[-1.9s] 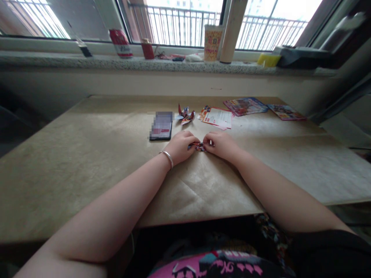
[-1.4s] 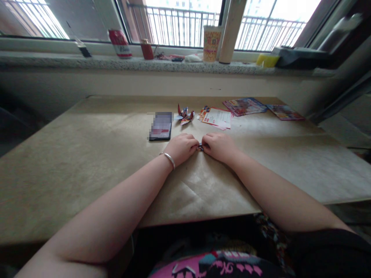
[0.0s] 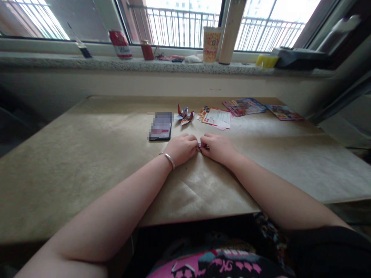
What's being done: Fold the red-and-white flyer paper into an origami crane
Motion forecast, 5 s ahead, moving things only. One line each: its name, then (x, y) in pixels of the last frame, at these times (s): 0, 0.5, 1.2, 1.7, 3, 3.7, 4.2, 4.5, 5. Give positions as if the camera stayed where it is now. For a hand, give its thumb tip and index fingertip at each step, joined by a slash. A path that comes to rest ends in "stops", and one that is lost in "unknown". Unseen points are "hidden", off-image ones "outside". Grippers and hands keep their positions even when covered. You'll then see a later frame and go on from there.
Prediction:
red-and-white folded flyer paper: (200, 145) (201, 144) (202, 149) (203, 150) (204, 151) (203, 153) (202, 152) (200, 149) (199, 149)
left hand: (195, 148)/(197, 148) (198, 149)/(201, 149) (202, 149)/(200, 151) (203, 151)/(204, 147) (203, 153)/(204, 144) (202, 156)/(202, 149) (201, 156)/(203, 146) (200, 153)/(201, 143) (197, 151)/(197, 145)
right hand: (202, 147)/(203, 147) (205, 144)/(206, 145) (209, 143)/(205, 145) (205, 143)/(206, 142) (205, 144)/(203, 136) (205, 146)/(202, 137) (206, 145)/(202, 135) (206, 146)/(200, 144) (204, 146)/(202, 147)

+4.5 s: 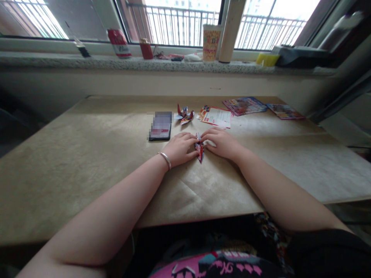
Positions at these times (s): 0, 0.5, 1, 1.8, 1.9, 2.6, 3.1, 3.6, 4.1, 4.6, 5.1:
left hand: (200, 152)/(201, 142) (197, 151)/(197, 144) (194, 149)/(196, 146) (199, 149)/(196, 148) (197, 148)/(195, 147) (196, 147)/(193, 148) (196, 147)/(194, 147) (197, 146)/(195, 148) (198, 144)/(194, 146) (198, 145)/(194, 147) (197, 145)/(194, 143)

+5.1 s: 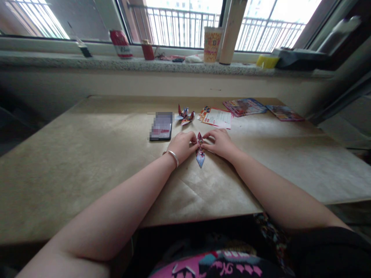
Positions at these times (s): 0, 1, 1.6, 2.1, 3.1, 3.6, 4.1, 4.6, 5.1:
left hand: (198, 145)/(195, 143) (200, 145)/(198, 144) (200, 145)/(201, 137) (198, 146)/(202, 136) (198, 145)/(198, 143) (196, 147)/(199, 147) stops
right hand: (201, 146)/(203, 140) (201, 146)/(203, 145) (200, 147)/(204, 142) (201, 147)/(203, 140) (204, 145)/(205, 147) (205, 147)/(203, 147) (207, 146)/(202, 146) (205, 145)/(202, 145) (204, 147)/(202, 147)

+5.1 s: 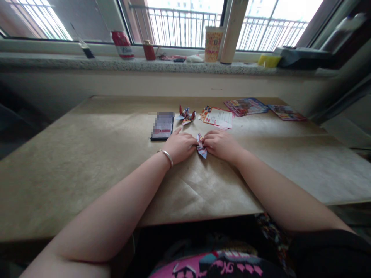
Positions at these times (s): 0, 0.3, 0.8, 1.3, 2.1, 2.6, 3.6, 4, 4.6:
red-and-white folded flyer paper: (201, 148) (201, 146) (201, 147) (201, 143) stops
left hand: (196, 147)/(198, 146) (197, 148)/(198, 147) (197, 147)/(196, 148) (197, 146)/(196, 147) (199, 147)/(196, 149) (198, 144)/(196, 146) (197, 144)/(195, 144) (197, 144)/(199, 137) (198, 144)/(198, 144)

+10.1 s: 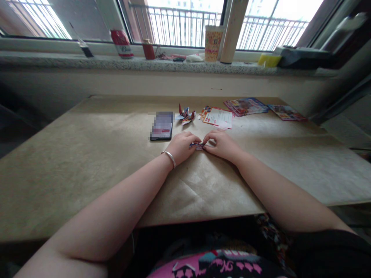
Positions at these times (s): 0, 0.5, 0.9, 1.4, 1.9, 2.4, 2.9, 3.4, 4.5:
right hand: (204, 147)/(204, 146) (204, 147)/(204, 147) (204, 146)/(205, 147) (204, 146)/(204, 146) (205, 142)/(204, 142) (205, 143)/(203, 145) (203, 145)/(202, 146) (205, 147)/(202, 149) (203, 149)/(198, 150)

